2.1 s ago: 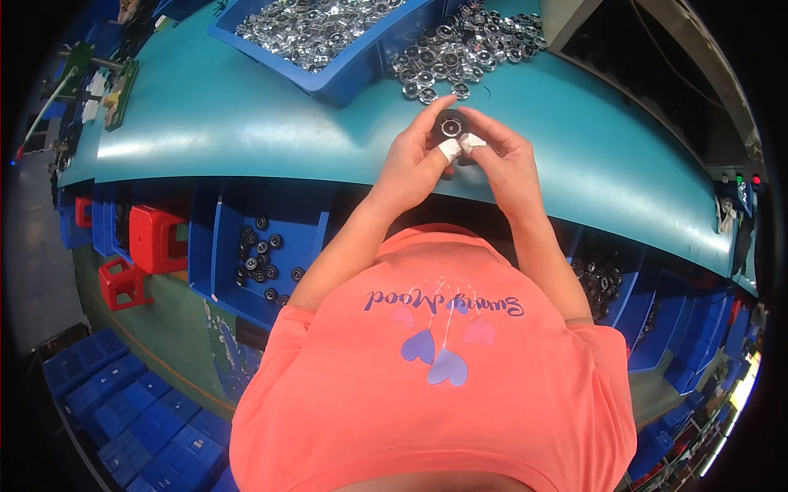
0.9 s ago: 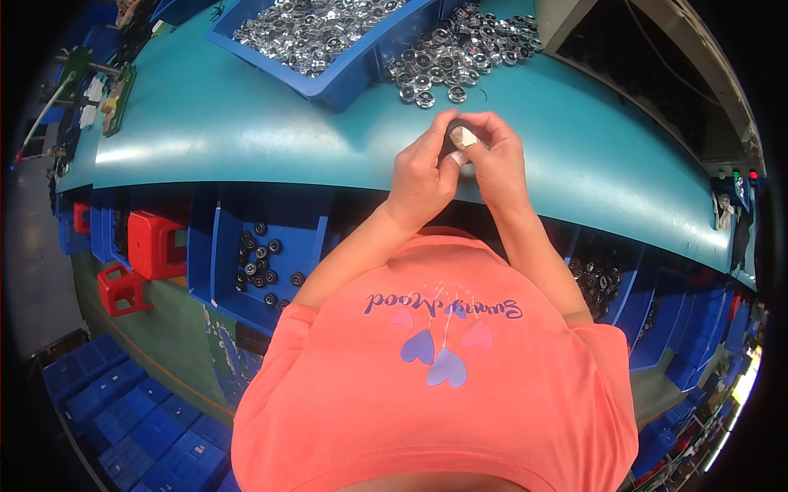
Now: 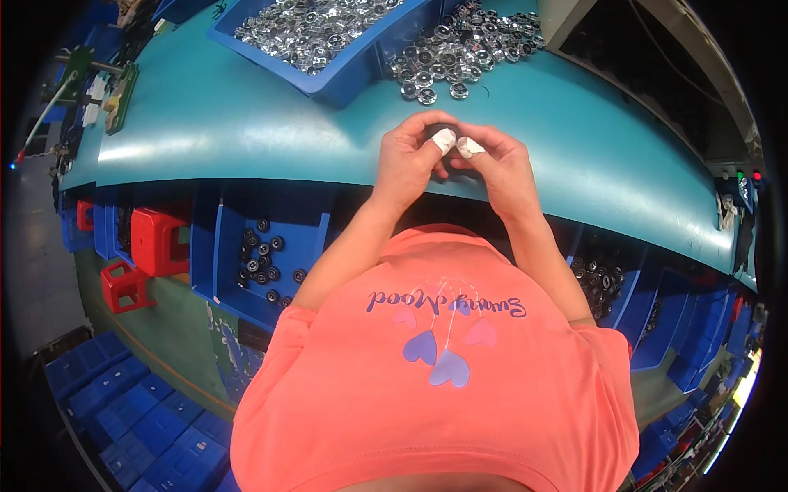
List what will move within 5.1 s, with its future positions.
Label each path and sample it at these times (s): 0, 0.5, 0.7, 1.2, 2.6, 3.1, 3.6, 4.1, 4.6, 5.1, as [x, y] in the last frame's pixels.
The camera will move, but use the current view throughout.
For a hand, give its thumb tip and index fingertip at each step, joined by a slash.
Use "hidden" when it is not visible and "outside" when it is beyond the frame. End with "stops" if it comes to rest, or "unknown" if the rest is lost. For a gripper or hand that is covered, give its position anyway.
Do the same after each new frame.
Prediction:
black toy wheel with chrome hub: [443, 137] [449, 135] [450, 133] [446, 133] [390, 164] hidden hidden hidden hidden hidden
black rubber toy tire: hidden hidden hidden hidden hidden hidden [557, 48] [474, 51] [480, 53] [484, 51]
left hand: [450, 140]/[451, 117] [460, 157]/[454, 115] [466, 156]/[454, 114] [464, 156]/[452, 115] [408, 181]/[389, 145] [317, 231]/[307, 204] [502, 64]/[517, 64] [453, 37]/[485, 36] stops
right hand: [463, 143]/[454, 124] [464, 140]/[452, 123] [468, 134]/[453, 120] [466, 134]/[449, 122] [491, 144]/[480, 125] [564, 55]/[568, 43] [557, 66]/[563, 53] [527, 52]/[526, 37] [530, 53]/[530, 38] [528, 48]/[530, 32]

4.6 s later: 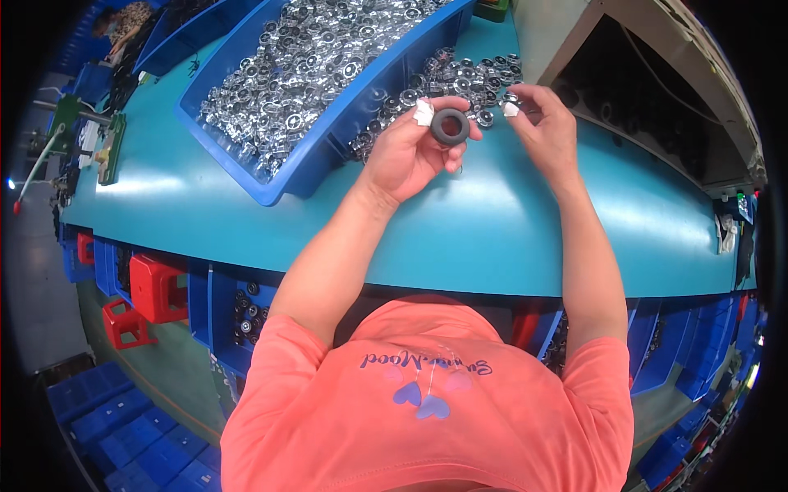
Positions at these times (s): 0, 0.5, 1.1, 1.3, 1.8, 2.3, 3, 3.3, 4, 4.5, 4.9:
black rubber toy tire: [451, 127] [455, 125] [448, 127] [447, 124] [452, 128] [457, 131] [450, 126] [450, 126] [451, 122] [452, 118] [465, 116]
chrome wheel hub: [512, 100] [512, 98] [499, 111] [496, 110] [476, 127] [472, 136] [452, 131] [452, 129] [451, 126] [451, 121] [466, 117]
left hand: [426, 106]/[464, 102] [423, 109]/[456, 105] [419, 113]/[457, 122] [419, 117]/[455, 117] [427, 106]/[450, 121] [447, 117]/[463, 114] [459, 128]/[464, 113] [460, 128]/[462, 112] [460, 122]/[463, 106] [457, 117]/[466, 103] [467, 134]/[468, 96]
right hand: [511, 111]/[511, 91] [507, 109]/[510, 88] [498, 123]/[495, 100] [497, 125]/[493, 98] [478, 145]/[477, 113] [479, 148]/[475, 125] [474, 148]/[463, 120] [468, 146]/[464, 120] [466, 139]/[463, 112] [465, 139]/[464, 112] [470, 126]/[465, 103]

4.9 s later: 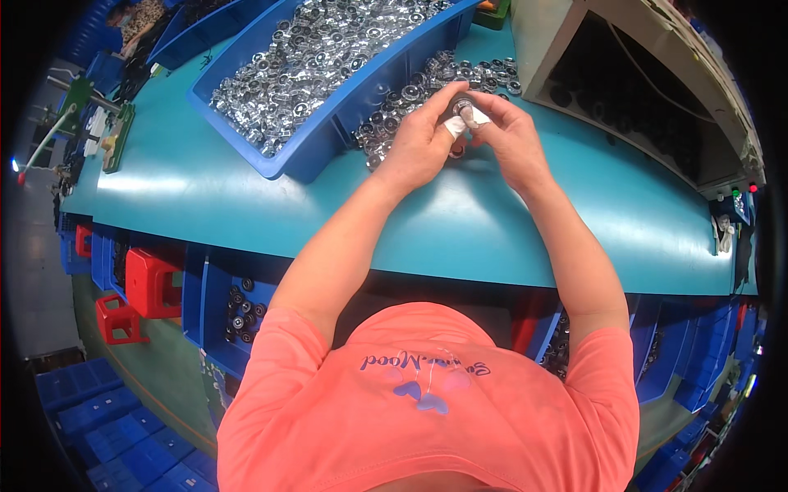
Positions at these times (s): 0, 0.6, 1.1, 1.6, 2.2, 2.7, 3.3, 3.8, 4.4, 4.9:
black rubber toy tire: [462, 108] [467, 113] [466, 105] [468, 113] [464, 118] [458, 105] [459, 100] [456, 104] [364, 149] hidden
chrome wheel hub: [463, 109] [466, 113] [465, 105] [467, 113] [463, 119] [460, 107] [460, 100] [457, 104] [364, 149] hidden
black rubber toy tire: hidden hidden hidden hidden hidden hidden hidden hidden [560, 97] [557, 80]
left hand: [463, 124]/[465, 90] [458, 136]/[465, 96] [459, 129]/[466, 89] [467, 137]/[466, 96] [459, 140]/[460, 97] [463, 123]/[460, 86] [469, 122]/[464, 79] [467, 126]/[463, 86] [374, 180]/[364, 131] [342, 255]/[349, 218]
right hand: [466, 117]/[462, 98] [462, 113]/[460, 105] [463, 108]/[459, 98] [461, 109]/[463, 102] [460, 120]/[459, 105] [476, 119]/[463, 93] [475, 109]/[464, 94] [479, 109]/[466, 95] [549, 99]/[560, 83] [541, 91]/[565, 70]

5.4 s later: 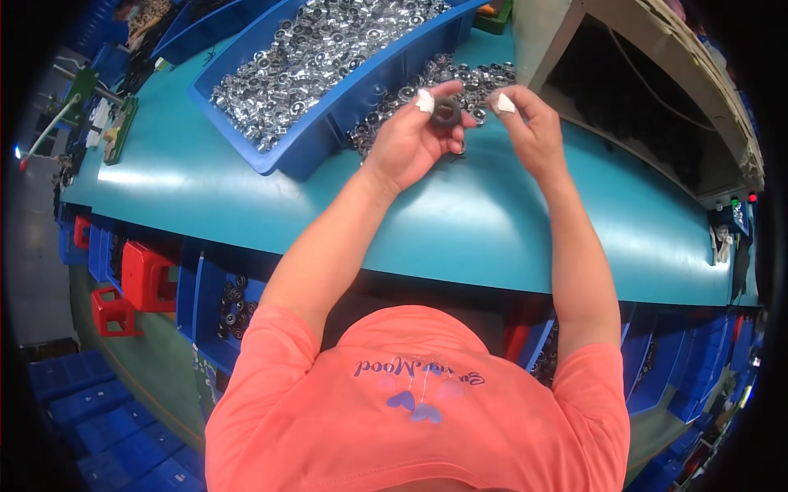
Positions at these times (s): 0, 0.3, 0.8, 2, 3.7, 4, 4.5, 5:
chrome wheel hub: [458, 149] [455, 148] [474, 122] stops
left hand: [423, 90]/[461, 87] [406, 82]/[446, 77] [443, 125]/[445, 78] [453, 134]/[456, 87] [462, 135]/[453, 96] [459, 134]/[458, 92] stops
right hand: [487, 118]/[491, 102] [462, 159]/[460, 134] [472, 137]/[472, 115] [478, 133]/[465, 104] [474, 137]/[466, 112] [474, 135]/[468, 110] stops

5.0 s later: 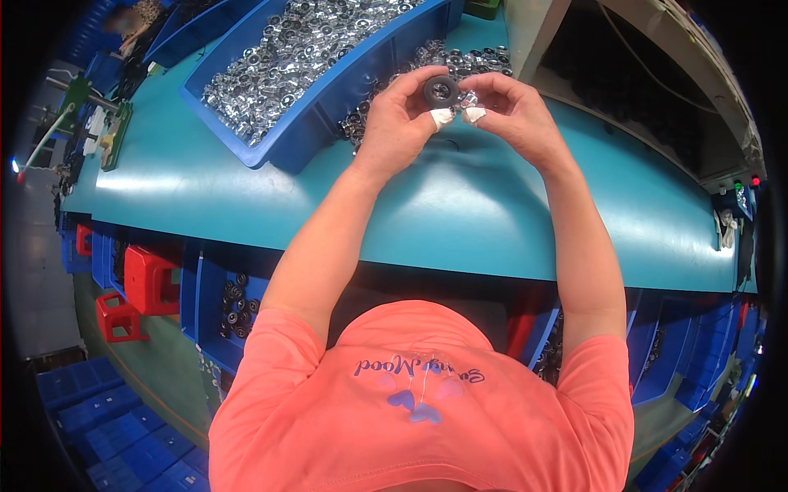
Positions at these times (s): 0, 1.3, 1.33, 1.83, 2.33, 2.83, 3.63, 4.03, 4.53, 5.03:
chrome wheel hub: [468, 100] [486, 79] [490, 77] [488, 76] [478, 81] [479, 86] [479, 87] [477, 86] [477, 88] [466, 94]
left hand: [451, 114]/[445, 74] [444, 103]/[446, 71] [439, 98]/[446, 68] [411, 82]/[445, 72] [407, 80]/[438, 68] [407, 78]/[440, 68] [410, 81]/[441, 72] [407, 81]/[442, 72] [408, 83]/[442, 73] [416, 85]/[448, 79]
right hand: [473, 116]/[462, 91] [486, 101]/[472, 71] [490, 99]/[476, 69] [493, 92]/[482, 64] [486, 98]/[471, 70] [484, 101]/[477, 78] [483, 110]/[472, 79] [480, 102]/[473, 78] [481, 108]/[472, 77] [468, 114]/[463, 81]

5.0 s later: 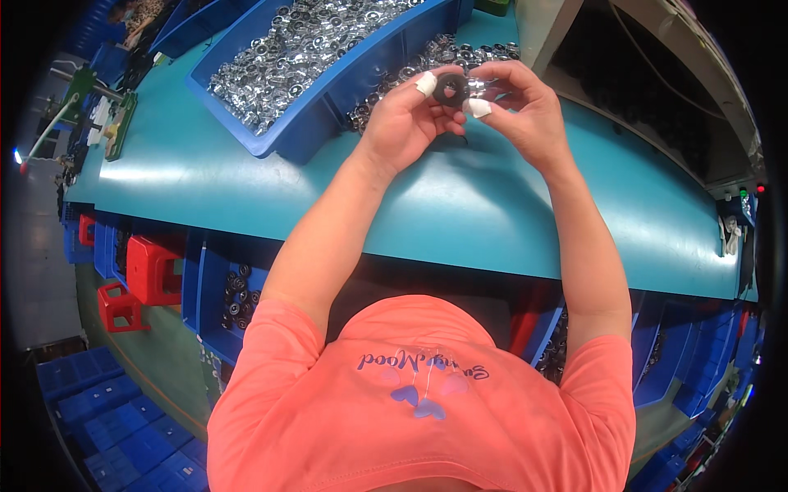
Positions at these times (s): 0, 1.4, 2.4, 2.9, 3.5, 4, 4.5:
black rubber toy tire: [451, 90] [452, 92] [447, 88] [444, 90] [440, 92] [459, 88] [473, 106]
chrome wheel hub: [477, 89] [452, 94] [447, 91] [441, 91] [441, 90] [462, 92] [472, 109]
left hand: [426, 77]/[458, 73] [449, 88]/[465, 81] [449, 87]/[460, 79] [444, 87]/[455, 80] [442, 82]/[449, 70] [464, 107]/[463, 62] [457, 128]/[470, 87]
right hand: [478, 108]/[474, 75] [476, 108]/[469, 80] [469, 106]/[462, 88] [459, 109]/[456, 89] [455, 109]/[448, 92] [466, 99]/[462, 82] [468, 112]/[466, 100]

